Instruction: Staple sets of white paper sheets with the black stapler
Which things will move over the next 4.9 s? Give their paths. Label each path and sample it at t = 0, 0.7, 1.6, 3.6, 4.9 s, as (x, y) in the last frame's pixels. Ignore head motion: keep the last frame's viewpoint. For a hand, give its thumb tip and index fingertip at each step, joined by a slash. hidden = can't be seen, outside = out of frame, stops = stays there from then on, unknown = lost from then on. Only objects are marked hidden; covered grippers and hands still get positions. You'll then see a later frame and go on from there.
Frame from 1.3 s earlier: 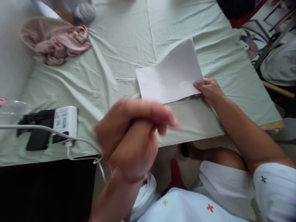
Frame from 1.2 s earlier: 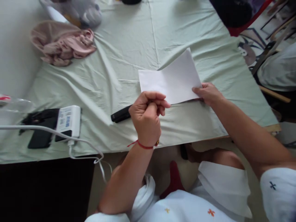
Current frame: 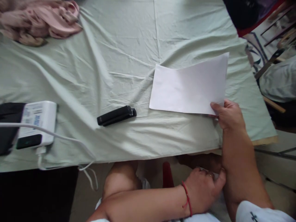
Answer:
stack of white paper sheets: (189, 89) (191, 98) (195, 102) (201, 105) (206, 104)
left hand: (220, 189)/(224, 171) (153, 110)/(154, 107) (165, 108)/(156, 116) unknown
right hand: (209, 103)/(211, 99) (210, 114)/(210, 111) (218, 114)/(222, 111) (221, 120)/(239, 111) (209, 117)/(221, 108)

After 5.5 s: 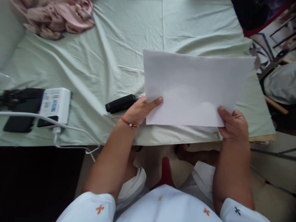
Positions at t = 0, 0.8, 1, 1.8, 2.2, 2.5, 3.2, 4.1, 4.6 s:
stack of white paper sheets: (194, 91) (186, 90) (187, 92) (189, 88) (185, 91) (186, 90) (188, 88) (187, 86) (194, 83)
black stapler: (122, 103) (122, 103) (122, 103) (127, 104) (129, 104) (132, 107) (133, 108) (120, 105) (120, 105)
left hand: (165, 97)/(163, 95) (160, 94)/(161, 96) (160, 96)/(160, 99) unknown
right hand: (217, 106)/(220, 105) (215, 112)/(216, 112) (209, 113)/(211, 113) (208, 111)/(214, 113) (202, 109)/(209, 112) (204, 109)/(210, 112) (203, 108)/(211, 111) (203, 108)/(210, 110) (210, 111)/(220, 112)

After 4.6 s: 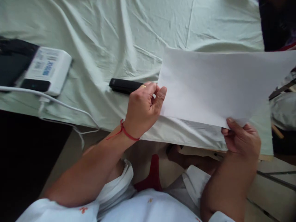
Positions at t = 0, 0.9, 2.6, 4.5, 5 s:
stack of white paper sheets: (213, 86) (206, 104) (213, 102) (220, 89) (218, 108)
left hand: (165, 86)/(158, 101) (173, 110)/(170, 117) (178, 110)/(169, 116) (171, 107)/(167, 101) (172, 115)/(173, 103)
right hand: (224, 119)/(232, 122) (227, 124)/(231, 122) unknown

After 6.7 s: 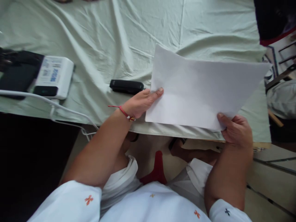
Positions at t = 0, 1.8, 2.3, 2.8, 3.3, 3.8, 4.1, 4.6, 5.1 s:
stack of white paper sheets: (201, 93) (189, 86) (191, 86) (194, 85) (201, 88) (210, 99) (206, 100) (209, 95) (205, 94)
black stapler: (127, 86) (130, 92) (131, 97) (127, 94) (123, 90) stops
left hand: (171, 91)/(165, 99) (134, 84)/(137, 91) (139, 90)/(142, 98) unknown
right hand: (217, 113)/(219, 112) (202, 105)/(208, 106) (201, 105)/(210, 107) (204, 105)/(210, 104) (214, 109)/(218, 108) (223, 117)/(228, 120) (224, 115)/(228, 115) (226, 111)/(229, 112) (224, 109)/(226, 110)

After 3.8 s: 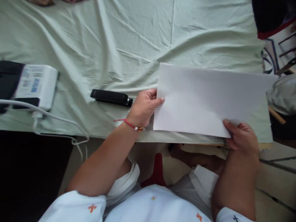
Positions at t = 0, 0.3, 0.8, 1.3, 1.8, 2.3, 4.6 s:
stack of white paper sheets: (206, 101) (201, 103) (204, 96) (199, 96) (194, 99) (199, 91) (196, 106)
left hand: (173, 92)/(167, 93) (172, 88)/(161, 100) (173, 97)/(160, 101) (162, 85)/(155, 100) (163, 92)/(158, 96) (161, 95)/(156, 88) (163, 111)/(162, 104)
right hand: (221, 120)/(227, 121) (222, 117)/(226, 116) (224, 113)/(228, 113) (221, 111)/(223, 112) (220, 111)/(220, 112) (218, 115)/(221, 112) (225, 112)/(224, 115)

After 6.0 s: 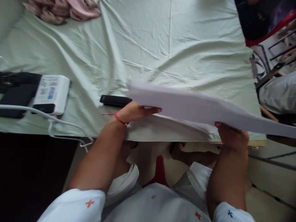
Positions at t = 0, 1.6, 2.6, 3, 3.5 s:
stack of white paper sheets: (201, 108) (206, 85) (190, 93) (177, 96) (179, 93)
left hand: (162, 110)/(161, 105) (166, 103)/(157, 110) unknown

